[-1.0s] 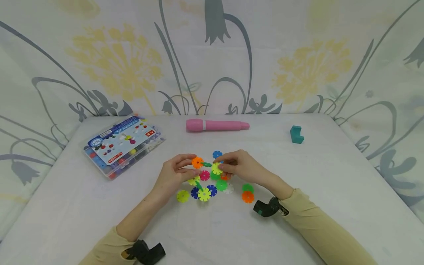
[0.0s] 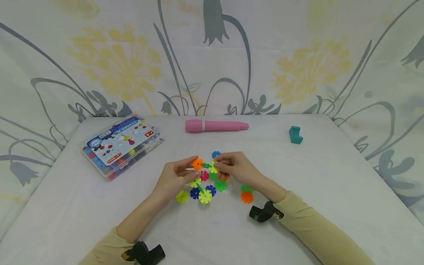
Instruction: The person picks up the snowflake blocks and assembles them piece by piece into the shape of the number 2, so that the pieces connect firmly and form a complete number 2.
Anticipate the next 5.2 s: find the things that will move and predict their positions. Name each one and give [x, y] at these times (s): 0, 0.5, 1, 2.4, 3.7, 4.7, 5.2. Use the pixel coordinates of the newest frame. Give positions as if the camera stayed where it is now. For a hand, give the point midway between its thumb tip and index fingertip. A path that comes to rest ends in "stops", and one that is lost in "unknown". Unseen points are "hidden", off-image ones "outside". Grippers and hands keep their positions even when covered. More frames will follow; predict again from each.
multicolored snowflake block assembly: [198, 169] [198, 167] [206, 173] [210, 156] [208, 156] [207, 151] [207, 151]
yellow snowflake block: [213, 167] [214, 171] [217, 187] [203, 172] [203, 171] [203, 167] [205, 167]
orange snowflake block: [225, 177] [225, 177] [225, 177] [225, 177] [225, 175] [201, 179] [203, 180]
right hand: [215, 165] [214, 167] [213, 169] [218, 162] [225, 173] [205, 176] [207, 172]

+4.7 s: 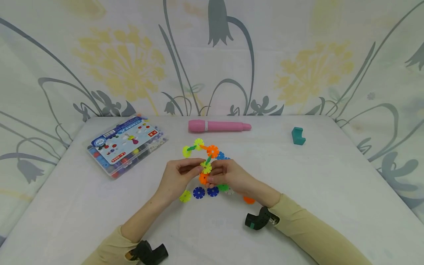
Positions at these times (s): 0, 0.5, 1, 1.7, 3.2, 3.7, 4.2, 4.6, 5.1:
orange snowflake block: [204, 179] [206, 180] [206, 177] [202, 176] [202, 176] [203, 176] [204, 171] stops
right hand: [208, 175] [210, 172] [202, 176] [201, 178] [203, 177] [212, 167] [214, 163] [232, 159] [229, 179]

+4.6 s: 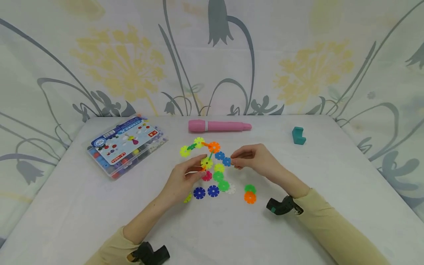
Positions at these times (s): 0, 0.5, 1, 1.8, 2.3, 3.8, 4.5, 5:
green snowflake block: [224, 186] [224, 186] [225, 185] [204, 180] [202, 181] [200, 177] [205, 179] [201, 177]
right hand: [233, 159] [230, 179] [225, 185] [207, 183] [204, 184] [206, 177] [214, 163] [222, 162]

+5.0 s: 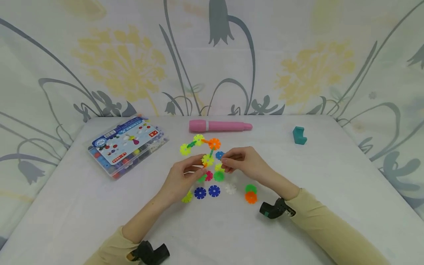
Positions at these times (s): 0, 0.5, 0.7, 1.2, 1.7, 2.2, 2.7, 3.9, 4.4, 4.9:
multicolored snowflake block assembly: [213, 146] [211, 145] [212, 145] [211, 144] [207, 139] [210, 140] [210, 140] [205, 140] stops
white snowflake block: [231, 188] [231, 188] [231, 188] [229, 187] [204, 183] [201, 184] [200, 184] stops
right hand: [223, 162] [235, 176] [231, 186] [229, 184] [207, 179] [203, 180] [202, 178] [199, 184] stops

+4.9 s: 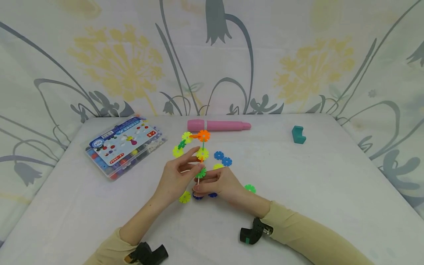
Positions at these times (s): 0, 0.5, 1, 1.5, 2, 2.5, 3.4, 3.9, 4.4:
multicolored snowflake block assembly: [203, 140] [205, 141] [208, 144] [211, 147] [221, 141] [220, 141] [218, 138] stops
yellow snowflake block: [202, 154] [204, 155] [205, 158] [206, 160] [214, 152] [215, 153] [214, 149] stops
orange snowflake block: [201, 160] [203, 163] [204, 164] [204, 166] [212, 160] [212, 160] [210, 156] stops
green snowflake block: [201, 172] [203, 174] [202, 176] [201, 178] [207, 169] [208, 168] [206, 164] stops
white snowflake block: [198, 181] [199, 183] [197, 184] [200, 180] [203, 176] [204, 176] [203, 172] [204, 171] [206, 170]
orange snowflake block: [249, 199] [249, 199] [249, 199] [249, 199] [249, 199] [249, 199] [249, 199] [251, 196] [210, 185]
left hand: [204, 156] [205, 157] [205, 159] [205, 159] [209, 169] [210, 169] [208, 166] stops
right hand: [196, 184] [197, 186] [196, 187] [212, 161] [220, 154] [220, 153] [244, 191] [249, 197] [214, 184]

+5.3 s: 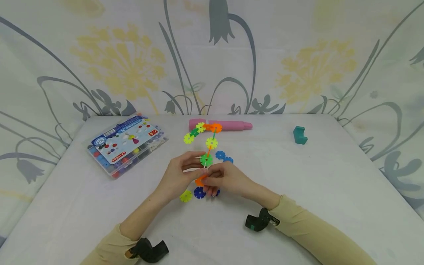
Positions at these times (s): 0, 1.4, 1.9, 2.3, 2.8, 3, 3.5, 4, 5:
multicolored snowflake block assembly: [215, 133] [218, 137] [219, 138] [221, 137] [221, 137] [222, 138] [225, 138] [222, 136] [213, 129]
yellow snowflake block: [211, 143] [214, 145] [215, 147] [217, 145] [217, 146] [218, 145] [220, 146] [218, 144] [211, 137]
orange snowflake block: [201, 181] [201, 180] [203, 180] [205, 179] [203, 179] [203, 178] [204, 177] stops
green snowflake block: [250, 191] [250, 191] [250, 191] [250, 191] [250, 191] [250, 191] [250, 191] [250, 189] [202, 183]
right hand: [204, 182] [207, 177] [213, 164] [215, 162] [215, 162] [219, 164] [249, 186] [252, 189] [206, 180]

